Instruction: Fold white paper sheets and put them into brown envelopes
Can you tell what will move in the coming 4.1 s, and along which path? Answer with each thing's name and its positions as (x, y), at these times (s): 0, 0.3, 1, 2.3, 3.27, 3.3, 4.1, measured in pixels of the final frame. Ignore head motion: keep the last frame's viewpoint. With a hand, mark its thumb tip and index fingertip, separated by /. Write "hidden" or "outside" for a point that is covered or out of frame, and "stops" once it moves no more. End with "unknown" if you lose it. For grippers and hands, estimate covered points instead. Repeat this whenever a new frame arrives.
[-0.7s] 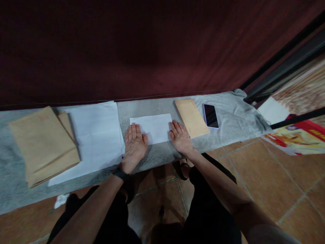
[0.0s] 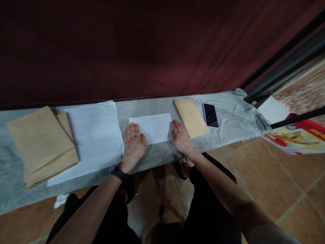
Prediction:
left hand: (142, 136)/(136, 125) (142, 136)/(136, 125) (142, 136)/(136, 125) (150, 136)/(149, 124) (148, 133)/(147, 121) (148, 132)/(147, 121) (145, 129)/(140, 119)
right hand: (172, 132)/(172, 123) (173, 133)/(172, 123) (173, 133)/(172, 122) (151, 132)/(150, 125) (150, 130)/(150, 122) (150, 130)/(151, 122) (158, 127)/(160, 118)

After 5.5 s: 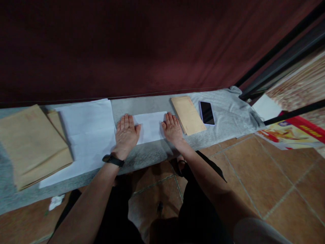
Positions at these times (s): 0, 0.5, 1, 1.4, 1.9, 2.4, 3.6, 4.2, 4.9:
right hand: (163, 123)/(166, 115) (164, 124)/(168, 115) (165, 123)/(168, 115) (165, 124)/(168, 115) (165, 123)/(168, 115) (166, 123)/(168, 115) (166, 120)/(167, 111) (148, 124)/(147, 119) (149, 122)/(151, 115)

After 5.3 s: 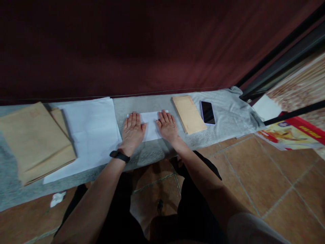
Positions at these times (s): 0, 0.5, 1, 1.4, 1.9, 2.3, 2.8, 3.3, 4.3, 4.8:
left hand: (145, 124)/(138, 115) (143, 129)/(136, 118) (142, 130)/(136, 119) (141, 130)/(136, 118) (151, 132)/(150, 120) (151, 134)/(152, 122) (151, 134)/(152, 121) (150, 134)/(150, 122) (144, 130)/(140, 119) (138, 128)/(129, 118)
right hand: (157, 122)/(159, 113) (162, 123)/(165, 114) (166, 124)/(168, 115) (166, 124)/(168, 115) (156, 126)/(154, 117) (151, 131)/(150, 121) (151, 131)/(150, 122) (152, 132)/(151, 122) (159, 129)/(159, 119) (163, 128)/(164, 118)

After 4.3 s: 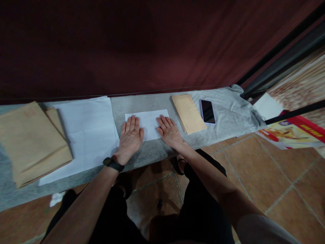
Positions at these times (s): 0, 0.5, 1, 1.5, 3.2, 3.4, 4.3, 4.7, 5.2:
left hand: (142, 130)/(138, 118) (136, 128)/(127, 118) (134, 126)/(126, 116) (133, 124)/(131, 116) (135, 131)/(124, 112) (134, 131)/(130, 115) (154, 135)/(148, 122) (149, 135)/(147, 124) (147, 135)/(143, 123)
right hand: (157, 129)/(158, 119) (162, 127)/(163, 117) (163, 127)/(164, 117) (156, 130)/(157, 117) (164, 125)/(160, 118) (153, 134)/(151, 125) (150, 137)/(146, 125) (151, 133)/(149, 123) (156, 132)/(155, 122)

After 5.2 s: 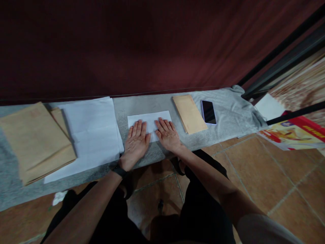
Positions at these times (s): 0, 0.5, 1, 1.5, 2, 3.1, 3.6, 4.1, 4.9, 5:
left hand: (149, 135)/(145, 123) (146, 134)/(140, 122) (144, 133)/(135, 122) (141, 133)/(135, 122) (133, 134)/(136, 122) (153, 132)/(153, 121) (150, 132)/(151, 121) (149, 130)/(147, 119) (143, 128)/(138, 118) (143, 128)/(137, 117)
right hand: (157, 132)/(156, 122) (162, 130)/(163, 120) (165, 130)/(167, 120) (168, 130)/(169, 120) (169, 130)/(170, 120) (155, 131)/(154, 121) (150, 130)/(151, 121) (152, 129)/(152, 120) (158, 126)/(160, 116) (158, 126)/(161, 116)

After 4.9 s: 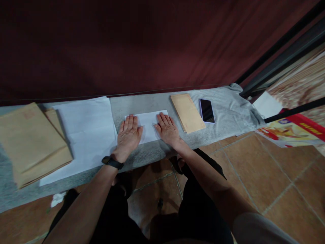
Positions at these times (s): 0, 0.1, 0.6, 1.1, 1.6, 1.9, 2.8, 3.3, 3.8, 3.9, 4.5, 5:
left hand: (141, 128)/(136, 117) (140, 128)/(135, 117) (139, 127)/(132, 117) (140, 127)/(130, 117) (140, 127)/(129, 117) (140, 127)/(129, 117) (141, 126)/(131, 115) (148, 128)/(146, 118) (145, 127)/(146, 117) (145, 126)/(145, 116) (145, 125)/(143, 115) (143, 125)/(138, 115)

